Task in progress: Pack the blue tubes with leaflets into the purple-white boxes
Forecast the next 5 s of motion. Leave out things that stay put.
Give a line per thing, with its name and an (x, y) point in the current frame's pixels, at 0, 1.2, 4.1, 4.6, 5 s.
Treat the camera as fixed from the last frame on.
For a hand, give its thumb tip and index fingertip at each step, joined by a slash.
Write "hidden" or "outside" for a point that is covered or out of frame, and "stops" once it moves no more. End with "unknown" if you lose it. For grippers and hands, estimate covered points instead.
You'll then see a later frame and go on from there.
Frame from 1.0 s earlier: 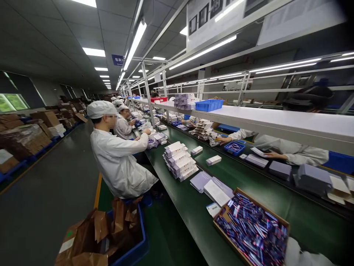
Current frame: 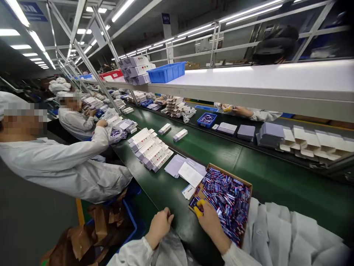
purple leaflet: (175, 166) (170, 169) (163, 167) (168, 170) (167, 173)
white and purple instruction sheet: (190, 174) (191, 164) (158, 177) (164, 181) (162, 185)
left hand: (171, 215)/(170, 218) (165, 164)/(167, 162) (156, 167)/(159, 170) (159, 169)/(162, 172) (158, 170)/(161, 172)
right hand: (198, 209)/(197, 208) (186, 172)/(186, 162) unknown

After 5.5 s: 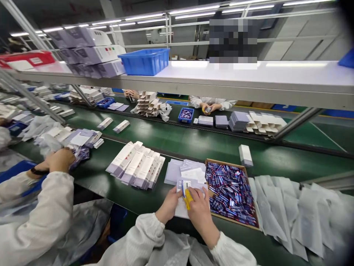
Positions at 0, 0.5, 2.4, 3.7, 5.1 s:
purple leaflet: (184, 197) (187, 184) (222, 194) (204, 196) (195, 220)
white and purple instruction sheet: (185, 205) (187, 197) (223, 206) (202, 209) (201, 232)
small blue-white card: (186, 188) (180, 187) (212, 189) (192, 191) hidden
blue tubes: hidden hidden (211, 191) (191, 195) hidden
white translucent pouch: hidden hidden (291, 198) (232, 188) (196, 199)
left hand: (186, 189)/(188, 186) (184, 186)/(183, 184) (216, 196)/(216, 197) (196, 198)/(197, 199) (202, 226)/(206, 207)
right hand: (190, 200)/(184, 201) (219, 190)/(216, 187) (296, 199)/(300, 199) (238, 177)/(239, 177) (199, 185)/(196, 184)

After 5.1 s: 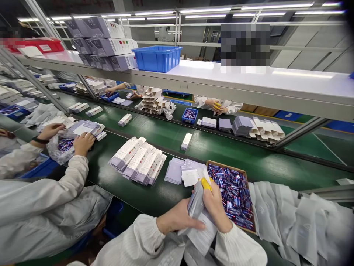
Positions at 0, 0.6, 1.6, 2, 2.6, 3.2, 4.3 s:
purple leaflet: (196, 218) (188, 207) (187, 197) (195, 185) (199, 183) (201, 166) (200, 183)
white and purple instruction sheet: (202, 231) (188, 217) hidden hidden hidden hidden hidden
white translucent pouch: (198, 198) (191, 185) (190, 179) (207, 171) (215, 165) (223, 153) (211, 170)
purple-white box: hidden hidden (133, 149) (133, 149) (132, 147) (175, 181) (189, 195)
left hand: (204, 224)/(208, 206) (195, 190)/(197, 197) (193, 205)/(187, 181) (191, 210)/(186, 186) (136, 155)/(127, 150) (175, 191)/(172, 178) (187, 205)/(184, 194)
right hand: (202, 185)/(198, 183) (195, 194)/(193, 184) (184, 195)/(192, 198) (198, 185)/(203, 185) (204, 180)/(208, 174) (205, 163)/(211, 164) (206, 178)/(209, 172)

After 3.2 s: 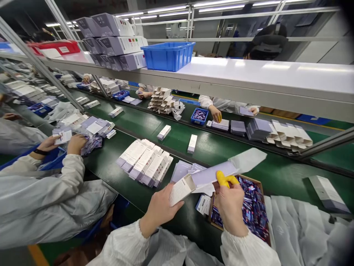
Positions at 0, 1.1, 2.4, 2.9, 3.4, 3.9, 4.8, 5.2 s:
purple leaflet: (210, 177) (209, 194) (210, 200) hidden hidden hidden hidden hidden
white translucent pouch: (238, 164) (221, 180) (216, 188) (219, 188) (199, 200) hidden hidden hidden
purple-white box: (180, 191) (196, 207) (205, 215) (208, 220) (196, 231) (195, 222) (191, 222) (193, 213)
left hand: (181, 202)/(177, 186) (193, 218)/(190, 204) (201, 226)/(197, 216) (210, 231)/(204, 212) (205, 226)/(199, 199) (204, 223)/(193, 193) (199, 224)/(192, 202) (200, 219)/(196, 198)
right hand: (216, 174)/(222, 175) (216, 190)/(220, 182) (214, 198)/(213, 190) (214, 195)/(214, 193) (199, 212)/(199, 212) (203, 203)/(200, 203) (193, 210)/(189, 204) (193, 206)/(191, 198)

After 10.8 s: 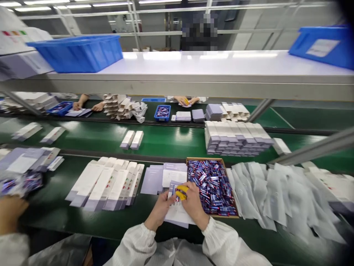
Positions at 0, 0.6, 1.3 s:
purple leaflet: (177, 219) (182, 212) (205, 248)
white and purple instruction sheet: (179, 208) (187, 203) (206, 243)
small blue-white card: (174, 190) (177, 191) (193, 221)
blue tubes: (174, 192) (179, 193) (194, 226)
white translucent pouch: (241, 188) (245, 183) (202, 197)
left hand: (177, 194)/(180, 193) (179, 193)/(182, 193) (194, 226)/(198, 227)
right hand: (182, 191)/(177, 188) (243, 178)/(243, 178) (201, 183)/(200, 182)

